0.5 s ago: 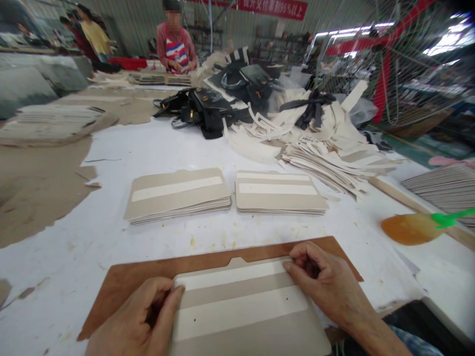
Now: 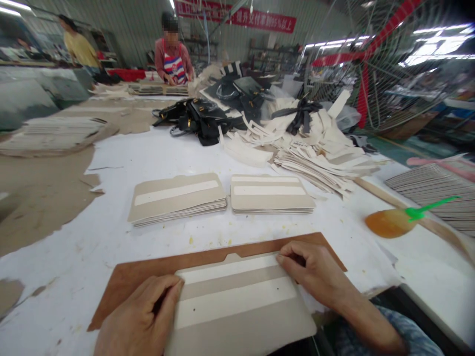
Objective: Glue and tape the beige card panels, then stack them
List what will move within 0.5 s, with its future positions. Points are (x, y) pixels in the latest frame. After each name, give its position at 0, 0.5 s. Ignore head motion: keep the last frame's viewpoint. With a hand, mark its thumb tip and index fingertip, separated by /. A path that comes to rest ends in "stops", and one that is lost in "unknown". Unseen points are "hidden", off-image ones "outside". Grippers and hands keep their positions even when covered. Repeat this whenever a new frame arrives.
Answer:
left hand: (176, 288)/(178, 288) (215, 339)/(204, 296)
right hand: (282, 257)/(286, 270) (291, 287)/(278, 280)

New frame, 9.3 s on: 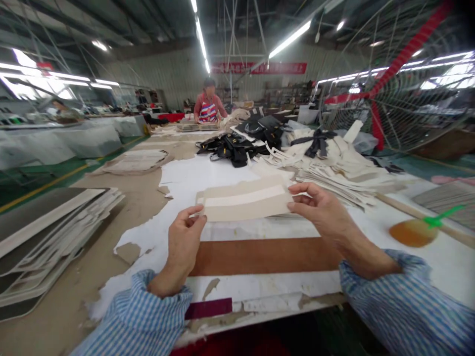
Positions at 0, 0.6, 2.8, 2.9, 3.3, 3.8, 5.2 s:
beige card panel with white band: (245, 199) (289, 279) hidden (283, 275) (289, 277) stops
amber glue bottle with green nozzle: (414, 232) (414, 232) (349, 235) (348, 244) (331, 243) (295, 243) (266, 233)
left hand: (205, 217)/(200, 210) (246, 309)/(250, 294) unknown
right hand: (286, 206)/(289, 195) (339, 287)/(334, 285) (350, 253)/(343, 226) (345, 252)/(339, 233) (325, 248)/(324, 231) (288, 252)/(290, 233) (263, 240)/(266, 232)

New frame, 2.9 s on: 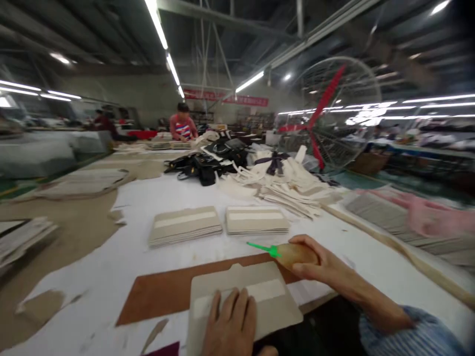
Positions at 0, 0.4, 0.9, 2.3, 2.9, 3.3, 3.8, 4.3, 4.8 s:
amber glue bottle with green nozzle: (294, 256) (277, 258) (244, 263) (218, 256) (227, 252) (236, 250) (248, 248) (243, 248) (260, 246)
left hand: (263, 335)/(251, 300) outside/(256, 303) outside/(256, 302) (278, 352)/(257, 303) (279, 353)/(256, 303) (277, 350)/(256, 301) stops
right hand: (289, 265)/(288, 246) (273, 263)/(276, 246) (240, 273)/(244, 252) (216, 264)/(220, 254) (226, 261)/(230, 251) (236, 258)/(242, 250) (247, 257)/(251, 248) (243, 256)/(247, 248) (258, 252)/(262, 245)

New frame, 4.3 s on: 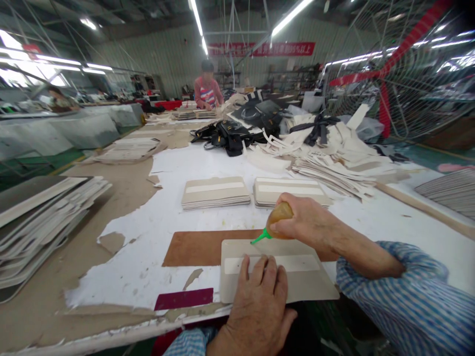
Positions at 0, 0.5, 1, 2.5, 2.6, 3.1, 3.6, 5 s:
amber glue bottle with green nozzle: (278, 219) (298, 219) (291, 219) (304, 219) (300, 219) (339, 222) (332, 221) (363, 238)
left hand: (305, 313)/(285, 269) (302, 312)/(285, 270) (293, 308)/(285, 269) (283, 303)/(284, 269) (283, 303)/(284, 269) (290, 303)/(284, 269) (292, 303)/(284, 269) (284, 299)/(283, 270)
right hand: (276, 227)/(281, 219) (293, 225)/(299, 219) (289, 227)/(294, 220) (300, 225)/(306, 220) (296, 226)/(302, 220) (330, 226)/(338, 224) (326, 226)/(332, 223) (356, 237)/(356, 232)

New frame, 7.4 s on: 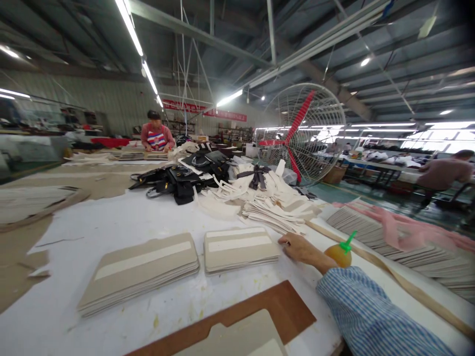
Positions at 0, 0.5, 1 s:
white tape strip: hidden (277, 223) (278, 263)
right hand: (278, 247)/(279, 243) (287, 234)/(288, 233) (311, 277)/(300, 271)

